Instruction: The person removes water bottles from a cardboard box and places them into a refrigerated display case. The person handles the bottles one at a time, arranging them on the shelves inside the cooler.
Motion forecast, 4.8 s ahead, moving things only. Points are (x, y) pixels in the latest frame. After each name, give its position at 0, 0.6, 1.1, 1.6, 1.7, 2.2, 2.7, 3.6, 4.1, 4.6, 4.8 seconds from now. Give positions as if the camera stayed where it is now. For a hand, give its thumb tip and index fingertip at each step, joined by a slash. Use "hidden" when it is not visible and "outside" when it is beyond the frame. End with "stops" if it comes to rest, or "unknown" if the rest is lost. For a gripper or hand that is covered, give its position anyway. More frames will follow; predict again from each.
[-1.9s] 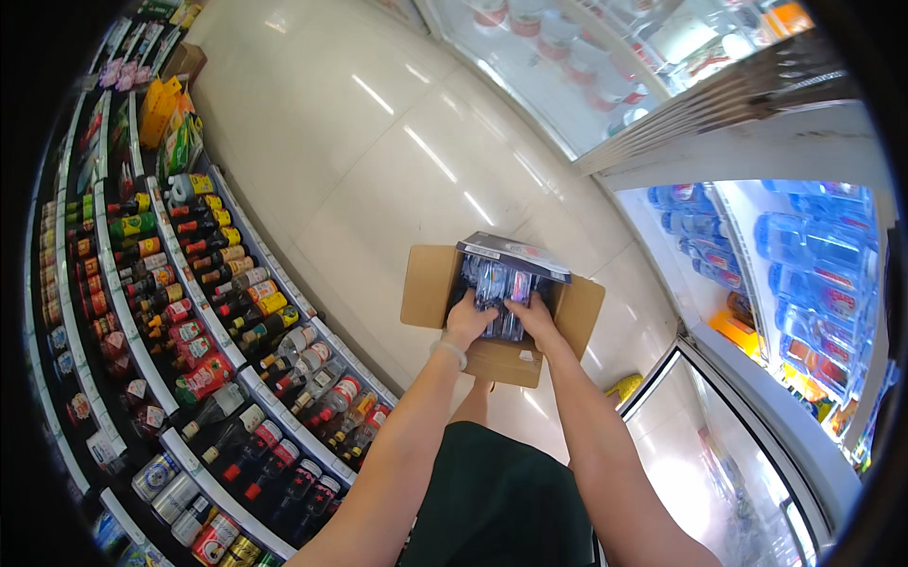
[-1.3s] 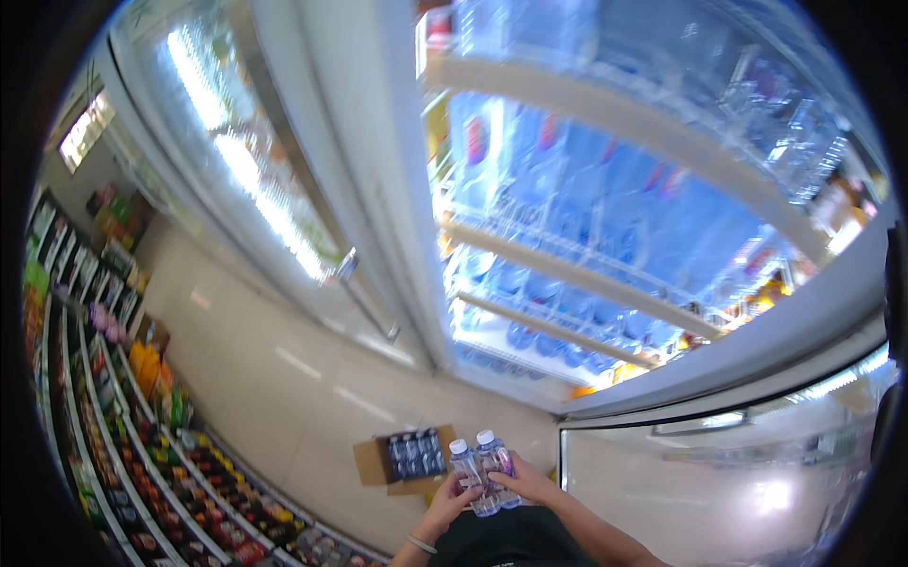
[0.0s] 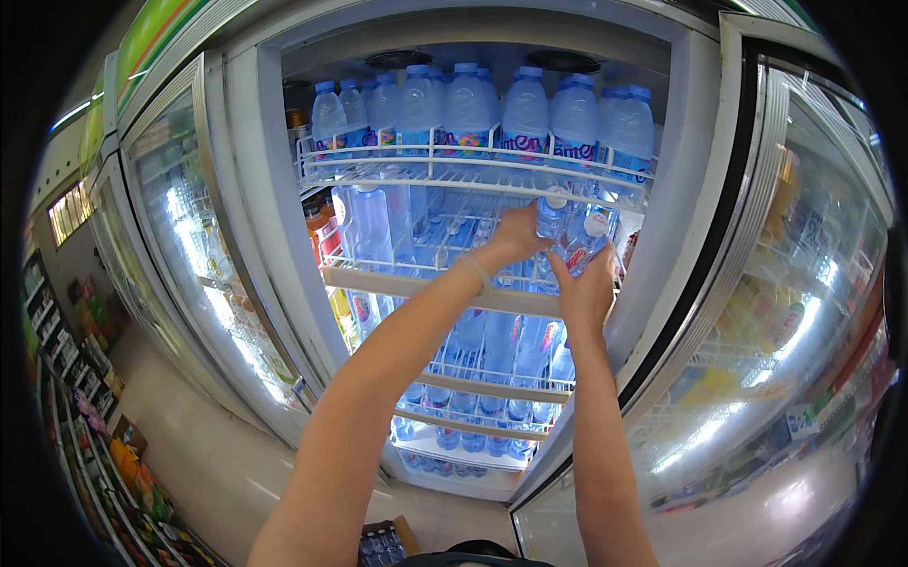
clear water bottle with white cap: (553, 217) (534, 216) hidden hidden hidden hidden hidden hidden hidden hidden hidden
clear water bottle with white cap: (585, 241) (561, 220) (559, 221) hidden hidden hidden hidden hidden (557, 229) hidden hidden
clear water bottle with white cap: hidden hidden hidden hidden hidden hidden (386, 558) outside (454, 427) (552, 245) (556, 226)
clear water bottle with white cap: hidden hidden hidden hidden hidden hidden (400, 553) outside (491, 439) (601, 333) (595, 323)
left hand: (548, 247)/(540, 207) (534, 219)/(532, 204) (528, 219)/(525, 188) (413, 512)/(408, 505) (401, 543)/(395, 539) (395, 554)/(389, 554) (403, 555)/(388, 556) outside (461, 452)/(446, 423) (569, 277)/(555, 239) (561, 267)/(541, 227)
right hand: (549, 258)/(597, 243) (545, 251)/(582, 221) (549, 239)/(576, 207) (440, 497)/(436, 492) (425, 532)/(422, 528) (397, 541)/(409, 544) (392, 544)/(406, 545) outside (474, 463)/(490, 425) (570, 336)/(619, 310) (567, 327)/(615, 302)

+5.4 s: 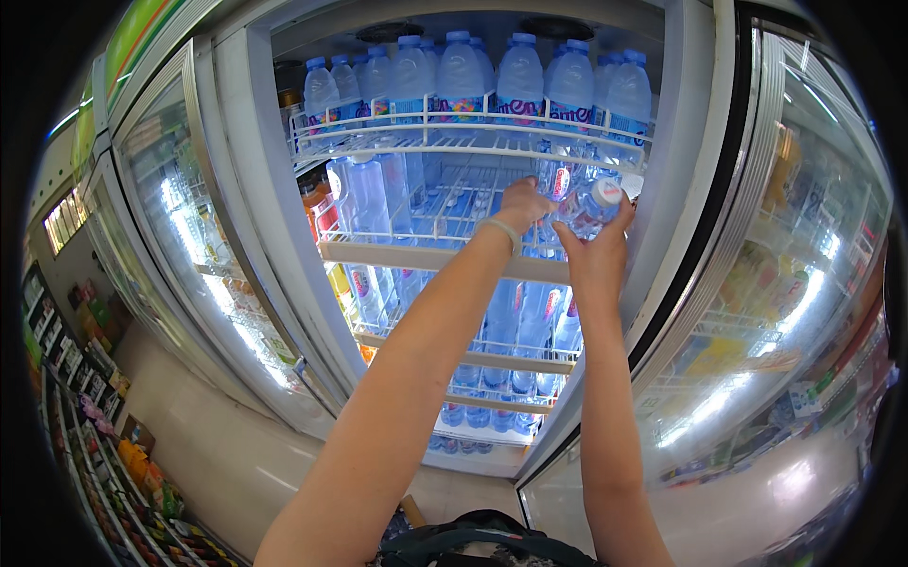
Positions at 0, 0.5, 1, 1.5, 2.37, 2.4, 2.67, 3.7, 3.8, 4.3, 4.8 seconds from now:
clear water bottle with white cap: (589, 208) (556, 187) hidden hidden hidden hidden hidden hidden hidden hidden hidden
clear water bottle with white cap: hidden hidden hidden hidden (395, 540) (394, 541) (396, 539) (482, 222) (496, 202) (503, 176) hidden
clear water bottle with white cap: hidden hidden hidden hidden (409, 536) (408, 537) (411, 532) (560, 284) (566, 277) (528, 204) (522, 182)
left hand: (561, 210)/(539, 191) (533, 217)/(519, 187) (421, 436)/(418, 425) (395, 546)/(392, 544) (397, 540)/(393, 541) (397, 540)/(393, 541) (401, 545)/(398, 542) (502, 242)/(481, 195) (514, 228)/(494, 186) (504, 196)/(491, 170) (498, 195)/(499, 168)
right hand: (557, 224)/(614, 193) (545, 211)/(581, 167) (532, 287)/(557, 256) (408, 534)/(406, 528) (398, 534)/(407, 533) (399, 534)/(406, 533) (405, 534)/(408, 532) (529, 302)/(575, 260) (540, 291)/(582, 252) (507, 228)/(545, 196) (511, 206)/(547, 176)

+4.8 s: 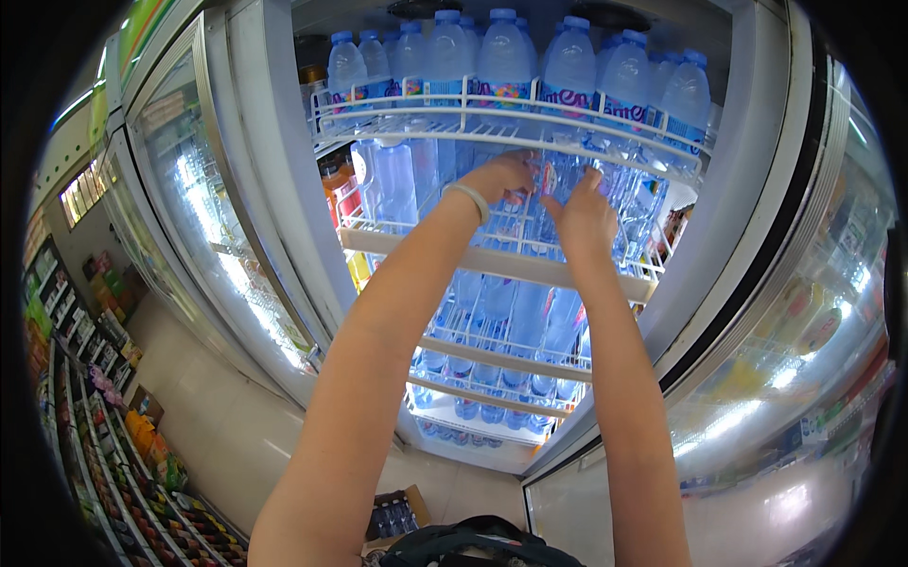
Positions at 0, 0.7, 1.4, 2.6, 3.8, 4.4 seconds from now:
clear water bottle with white cap: hidden hidden hidden (395, 540) (544, 194) (554, 178)
clear water bottle with white cap: hidden hidden hidden (410, 533) (624, 306) (592, 212)
left hand: (534, 190)/(536, 161) (433, 492)/(434, 484) (407, 527)/(404, 526) (396, 537)/(400, 542) (558, 232)/(536, 193) (556, 205)/(537, 181)
right hand: (549, 203)/(589, 175) (465, 421)/(460, 413) (414, 516)/(426, 517) (400, 532)/(404, 534) (584, 318)/(638, 276) (565, 230)/(608, 198)

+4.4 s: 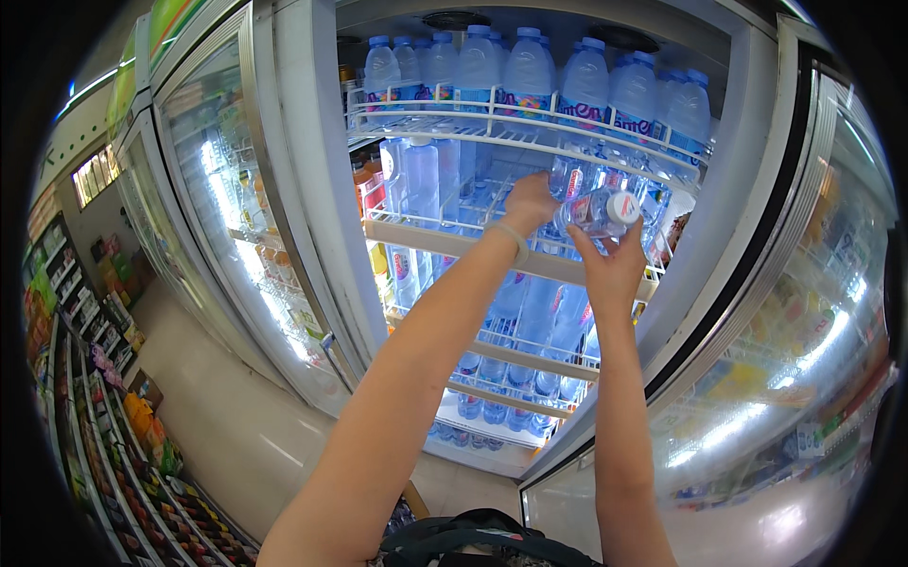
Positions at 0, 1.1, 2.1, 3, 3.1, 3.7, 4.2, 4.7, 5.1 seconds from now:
clear water bottle with white cap: hidden hidden (404, 536) (444, 533) (440, 504) (472, 247) (528, 175) hidden hidden
clear water bottle with white cap: hidden hidden (411, 530) (468, 525) (464, 498) (544, 301) (553, 230) (514, 181) (524, 179)
left hand: (566, 209)/(548, 187) (395, 538)/(394, 535) (398, 522)/(394, 525) (453, 537)/(454, 537) (448, 513)/(446, 509) (494, 272)/(481, 219) (523, 203)/(510, 168) (511, 187)/(513, 166) (510, 187)/(513, 168)
right hand: (574, 229)/(613, 202) (425, 512)/(420, 506) (399, 517)/(409, 514) (462, 527)/(470, 525) (459, 500)/(466, 494) (512, 320)/(548, 269) (521, 248)/(563, 199) (499, 200)/(538, 156) (525, 208)/(540, 158)

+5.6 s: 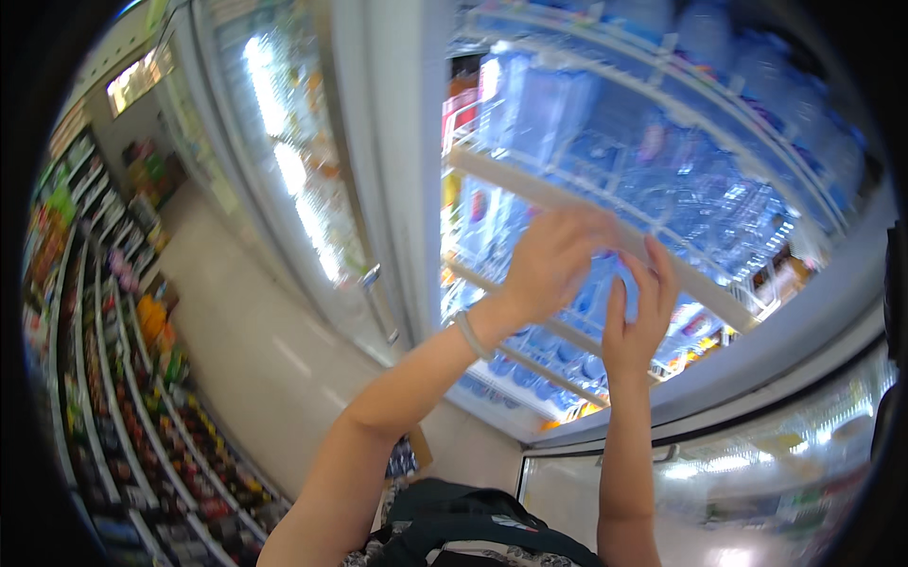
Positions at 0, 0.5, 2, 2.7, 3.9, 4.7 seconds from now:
clear water bottle with white cap: hidden hidden (385, 477) (449, 468) (664, 143) (659, 144)
clear water bottle with white cap: hidden hidden (401, 480) (476, 459) (703, 405) (690, 175)
left hand: (587, 248)/(612, 238) (399, 485)/(400, 481) (389, 473)/(385, 475) (456, 477)/(455, 460) (660, 189)/(628, 150) (614, 158)/(598, 126)
right hand: (621, 280)/(625, 256) (433, 470)/(429, 467) (393, 465)/(394, 474) (471, 456)/(467, 455) (650, 414)/(725, 371) (647, 189)/(702, 166)

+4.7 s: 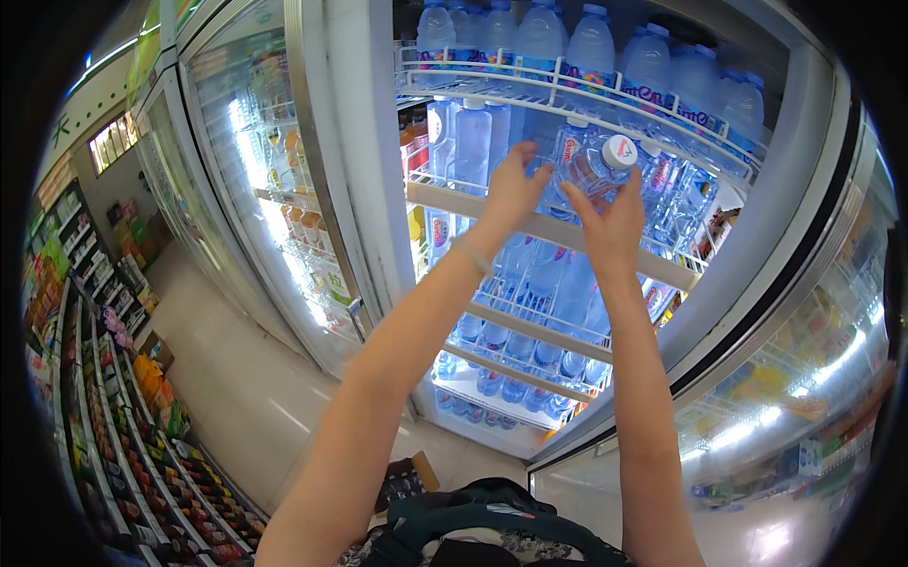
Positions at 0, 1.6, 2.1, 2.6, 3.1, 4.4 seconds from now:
clear water bottle with white cap: (599, 167) hidden hidden hidden hidden (567, 151)
clear water bottle with white cap: hidden hidden hidden hidden (408, 508) (464, 259)
clear water bottle with white cap: hidden hidden hidden hidden (419, 506) (547, 221)
left hand: (547, 172)/(533, 149) (392, 512)/(390, 509) (401, 502)/(394, 501) (399, 499)/(396, 501) (403, 492)/(405, 497) (492, 280)/(464, 230)
right hand: (564, 186)/(610, 158) (519, 325)/(536, 304) (409, 499)/(413, 494) (414, 491)/(420, 489) (407, 490)/(413, 490) (528, 249)/(556, 203)

